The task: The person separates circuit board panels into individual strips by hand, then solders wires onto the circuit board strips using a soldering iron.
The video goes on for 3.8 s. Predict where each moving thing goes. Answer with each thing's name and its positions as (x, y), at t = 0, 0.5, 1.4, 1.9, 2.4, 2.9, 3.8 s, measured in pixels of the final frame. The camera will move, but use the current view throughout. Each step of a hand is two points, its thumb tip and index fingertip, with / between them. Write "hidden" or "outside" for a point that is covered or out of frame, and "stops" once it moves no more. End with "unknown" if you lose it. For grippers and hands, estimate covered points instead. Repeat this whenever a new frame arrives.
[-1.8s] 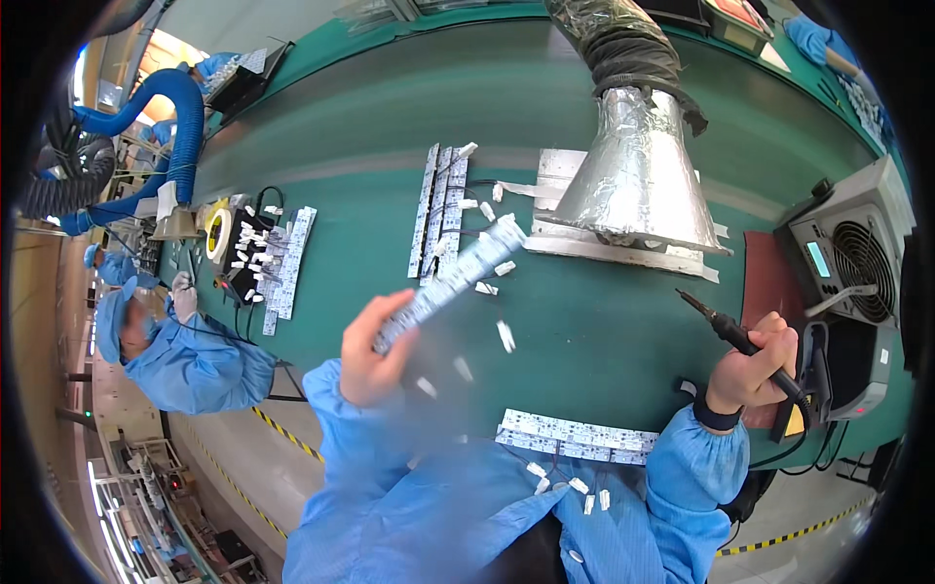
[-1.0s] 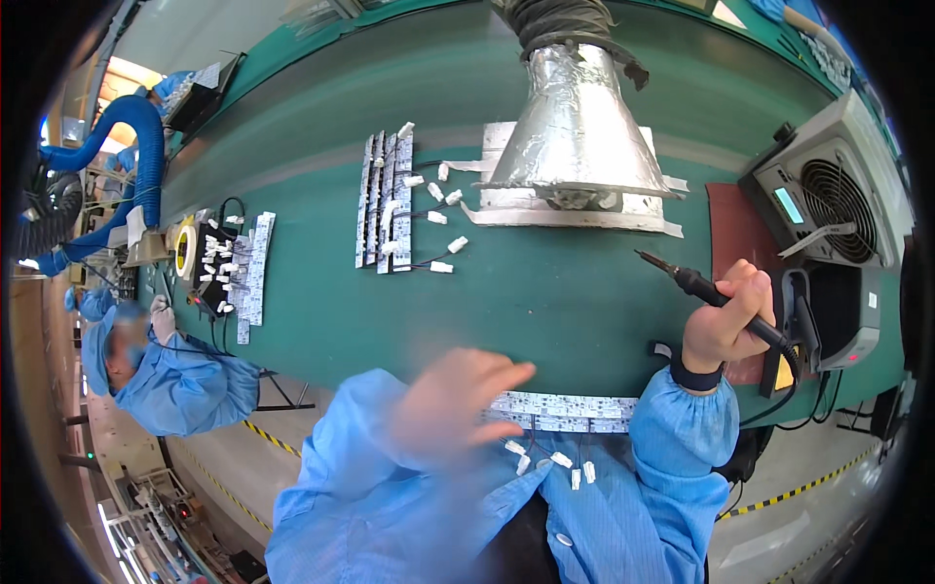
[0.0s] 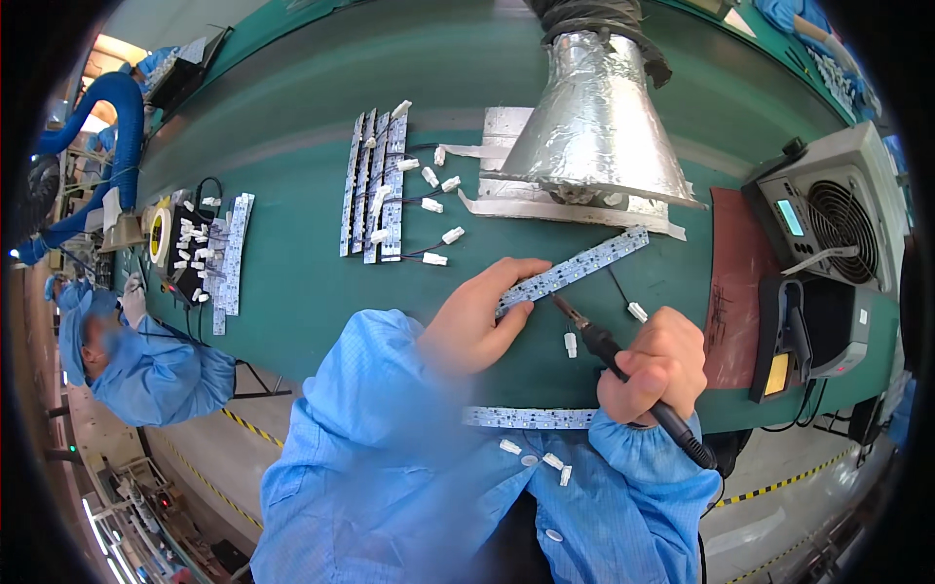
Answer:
black soldering iron: (606, 347) (596, 343) (598, 345) (656, 314) (651, 312) (659, 313) (682, 300)
circuit board strip with wires: (573, 269) (575, 270) (572, 270) (571, 270) (571, 270) (570, 270) (549, 276)
left hand: (522, 303)/(542, 265) (524, 307)/(544, 268) (522, 307)/(544, 267) (519, 309)/(543, 270) (519, 308)/(543, 272) (519, 309)/(541, 272) (502, 312)/(517, 274)
right hand: (656, 361)/(639, 361) (639, 362)/(630, 361) (645, 360)/(637, 363) (714, 316)/(688, 329) (705, 314)/(677, 325) (724, 313)/(692, 328) (736, 294)/(704, 308)

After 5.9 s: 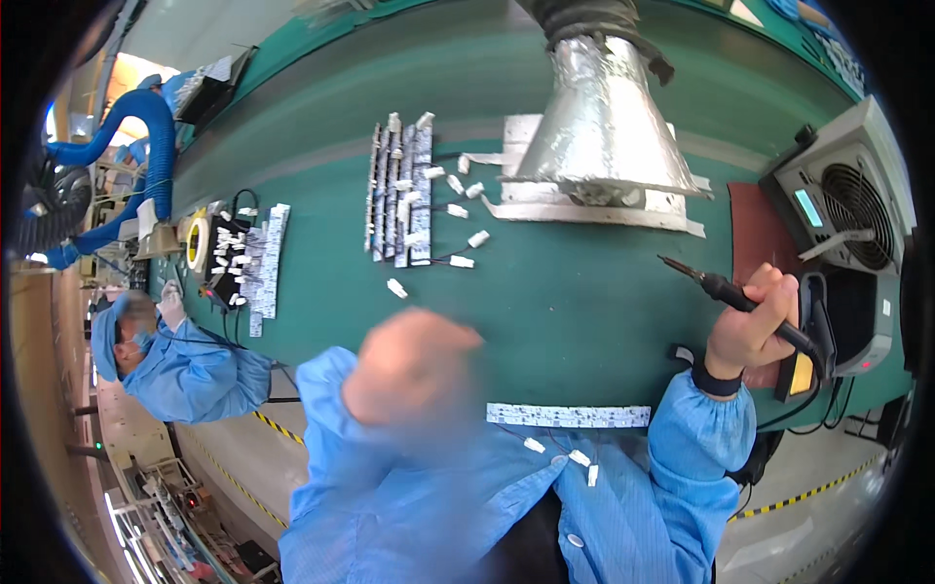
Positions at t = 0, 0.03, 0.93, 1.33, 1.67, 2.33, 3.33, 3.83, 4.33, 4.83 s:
black soldering iron: (726, 292) (726, 291) (666, 330) (613, 336) (615, 335) (607, 333) (670, 311) (665, 308) (667, 308) (706, 295)
circuit board strip with wires: (568, 416) (568, 416) (588, 269) (590, 269) (592, 270) (591, 270) (587, 270) (587, 270) (586, 271) (575, 274)
left hand: (444, 344)/(457, 313) (467, 375)/(485, 344) (548, 299)/(564, 265) (550, 300)/(567, 266) (549, 302)/(568, 266) (550, 300)/(565, 264) (546, 307)/(561, 268) (546, 307)/(562, 268) (547, 307)/(562, 268) (537, 308)/(546, 273)
right hand: (786, 273)/(755, 304) (786, 273)/(755, 303) (733, 349)/(702, 349) (652, 342)/(643, 353) (654, 344)/(645, 355) (646, 349)/(643, 351) (724, 312)/(699, 326) (719, 307)/(694, 323) (727, 307)/(700, 322) (765, 283)/(732, 307)

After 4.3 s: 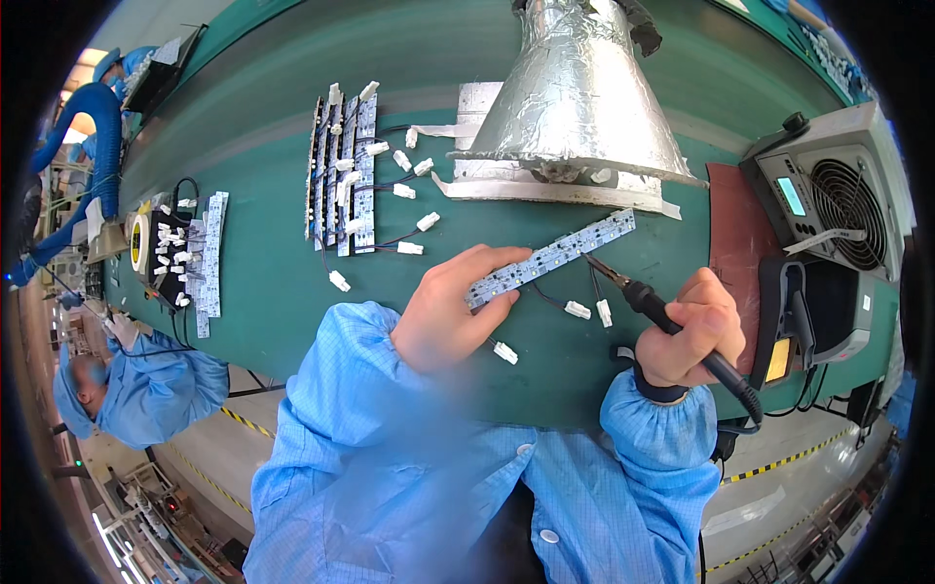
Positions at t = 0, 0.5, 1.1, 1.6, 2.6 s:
black soldering iron: (647, 302) (687, 285) (685, 281) (684, 282) (709, 282)
circuit board strip with wires: (552, 255) (540, 259) (540, 260) (538, 261) (273, 193)
left hand: (508, 296)/(524, 252) (497, 297)/(507, 258) (495, 296)/(506, 258) (494, 297)/(506, 258) (279, 248)/(269, 224)
right hand: (717, 307)/(682, 316) (754, 279)/(715, 298) (748, 270)/(709, 292) (745, 271)/(707, 292) (773, 272)/(737, 296)

